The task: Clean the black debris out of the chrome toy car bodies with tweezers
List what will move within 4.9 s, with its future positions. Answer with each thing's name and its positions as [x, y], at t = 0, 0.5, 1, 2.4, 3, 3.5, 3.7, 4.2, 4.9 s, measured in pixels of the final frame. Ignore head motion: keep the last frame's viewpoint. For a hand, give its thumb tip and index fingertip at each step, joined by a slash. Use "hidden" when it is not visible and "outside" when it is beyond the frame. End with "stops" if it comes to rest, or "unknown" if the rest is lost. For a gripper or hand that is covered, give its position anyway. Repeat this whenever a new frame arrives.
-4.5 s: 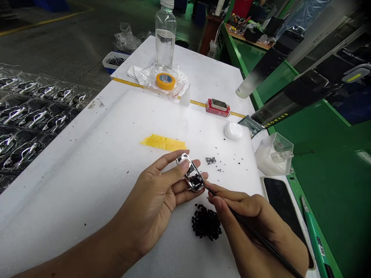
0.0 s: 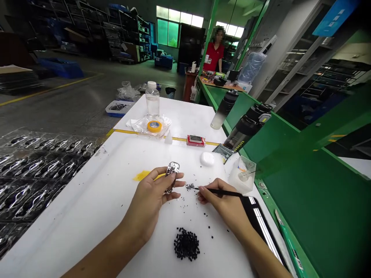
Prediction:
black tweezers: [219, 192] [219, 191] [236, 212] [224, 204] [226, 207] [185, 182] [170, 173] [169, 172] [186, 190]
chrome toy car body: [172, 176] [166, 189] [179, 190] [183, 199] [181, 192] [196, 254] [201, 252] [215, 238] [185, 212]
left hand: [176, 171]/[174, 172] [171, 182]/[176, 176] [188, 202]/[195, 201] [190, 210]/[195, 205] [193, 207]/[193, 201] [201, 220]/[215, 219] [202, 242]/[205, 261] [208, 245]/[220, 252] [184, 190]/[194, 205]
right hand: [199, 184]/[204, 192] [199, 186]/[205, 193] [208, 207]/[213, 214] [208, 197]/[219, 211] [211, 200]/[216, 212] unknown

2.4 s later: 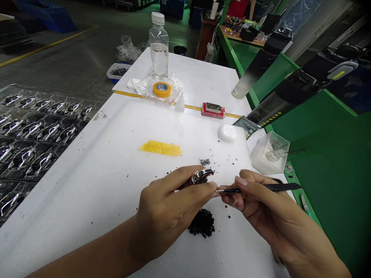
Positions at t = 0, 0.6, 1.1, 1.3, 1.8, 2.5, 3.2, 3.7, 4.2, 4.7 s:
black tweezers: [260, 188] [266, 194] [203, 156] [183, 144] [180, 142] [206, 167] [255, 214] [250, 215] [257, 218] [256, 219]
chrome toy car body: [201, 177] [198, 169] [213, 235] [219, 235] [234, 219] [201, 192] [198, 192] [197, 193] [201, 191] [201, 192]
left hand: [209, 190]/[218, 186] [214, 188]/[216, 181] [221, 203]/[237, 201] [221, 225]/[224, 245] [225, 226]/[239, 234] [201, 166]/[213, 185] [204, 165]/[218, 190] [204, 166]/[214, 192] [206, 165]/[223, 184] [206, 165]/[224, 185]

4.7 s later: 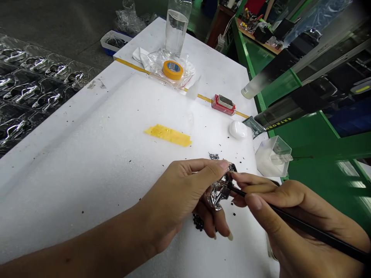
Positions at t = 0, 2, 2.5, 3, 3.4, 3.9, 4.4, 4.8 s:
black tweezers: [299, 224] hidden [303, 255] [333, 263] [355, 269] [310, 271] [291, 253] [340, 273]
chrome toy car body: [221, 188] [216, 186] [216, 186] [217, 174] [250, 197] [205, 165] [206, 167] [234, 187]
thin metal rod: [297, 158] hidden [247, 184] hidden hidden hidden hidden hidden
left hand: [230, 159]/[249, 183] [214, 167]/[216, 160] [211, 168]/[216, 161] [217, 165]/[214, 155] [253, 184]/[236, 175] [211, 149]/[206, 141] [227, 176]/[225, 173] [259, 224]/[262, 229]

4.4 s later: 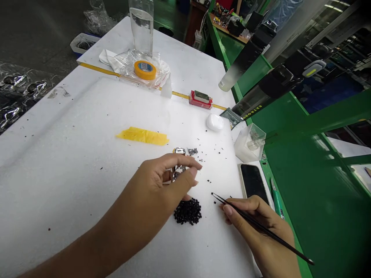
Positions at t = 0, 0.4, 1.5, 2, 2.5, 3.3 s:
black tweezers: [262, 229] [288, 237] hidden [167, 151] [195, 132] [235, 203]
chrome toy car body: [180, 164] [204, 178] [200, 215] hidden hidden [182, 157]
left hand: [198, 168]/[199, 166] [224, 209]/[229, 213] [223, 224]/[231, 257] unknown
right hand: [227, 205]/[230, 209] [248, 216]/[259, 232] unknown

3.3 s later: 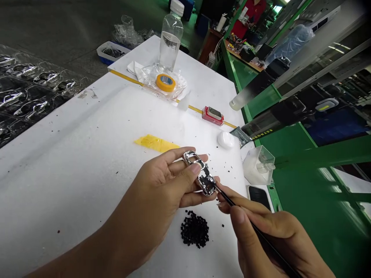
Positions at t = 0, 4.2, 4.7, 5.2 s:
black tweezers: [258, 233] hidden hidden [259, 182]
chrome toy car body: [200, 173] hidden hidden outside
chrome toy car body: hidden hidden outside [141, 207]

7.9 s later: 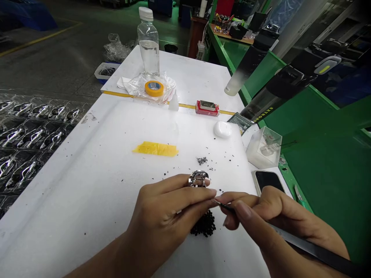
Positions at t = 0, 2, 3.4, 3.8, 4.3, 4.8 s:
black tweezers: [287, 238] [240, 149] [178, 143] [220, 148] [251, 217] [240, 216]
chrome toy car body: [198, 180] [195, 210] [217, 215] [208, 211] [189, 194] [190, 194]
left hand: [211, 198]/[221, 193] [218, 209]/[225, 230] [223, 223]/[234, 221] [204, 188]/[214, 182] [196, 167]/[206, 193] [196, 169]/[205, 196]
right hand: [235, 205]/[257, 237] [196, 149]/[208, 150] [151, 143]/[162, 151] [189, 146]/[203, 151] [206, 195]/[215, 208] [203, 195]/[213, 204]

